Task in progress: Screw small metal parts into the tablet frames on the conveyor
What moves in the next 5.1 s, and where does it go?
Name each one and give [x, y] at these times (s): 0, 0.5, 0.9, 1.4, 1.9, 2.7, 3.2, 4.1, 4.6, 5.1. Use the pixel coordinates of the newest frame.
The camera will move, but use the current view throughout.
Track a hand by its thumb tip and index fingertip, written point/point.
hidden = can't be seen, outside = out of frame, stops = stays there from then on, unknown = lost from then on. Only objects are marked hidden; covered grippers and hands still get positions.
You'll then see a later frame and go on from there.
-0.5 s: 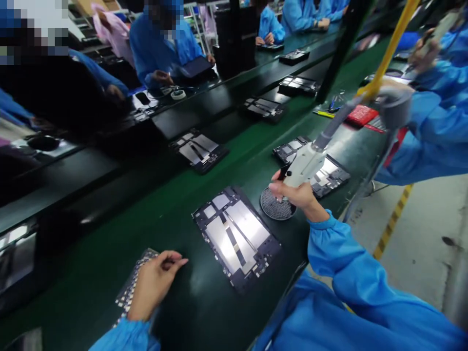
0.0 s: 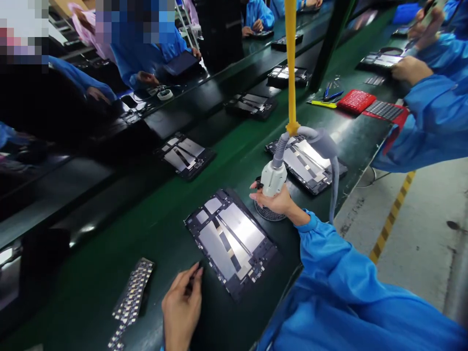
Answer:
white electric screwdriver: [273, 181] [220, 188] [185, 210] [186, 215] [280, 245] [233, 233] [250, 192] [281, 178] [296, 178] [210, 205]
black tablet frame with silver panels: [230, 241] [230, 241] [230, 241] [236, 232] [223, 244] [90, 226] [73, 234] stops
black tablet frame with silver panels: [184, 155] [184, 155] [184, 155] [184, 155] [184, 155] [184, 155] [138, 186] [218, 234] [227, 236] [227, 236]
left hand: [202, 272]/[201, 265] [207, 257]/[214, 250] [200, 299]/[211, 283] [268, 284]/[261, 261] [246, 293]/[238, 270] [145, 224]/[138, 206] [131, 207]/[126, 194] [239, 265]/[251, 250] [187, 278]/[185, 275] [187, 251]/[189, 251]
right hand: [248, 196]/[250, 188] [183, 225]/[190, 209] [163, 242]/[167, 230] [162, 248]/[170, 237] [289, 310]/[280, 284] [219, 284]/[211, 277] [222, 216]/[224, 202] [257, 192]/[259, 183] [256, 193]/[258, 184] [163, 250]/[164, 229]

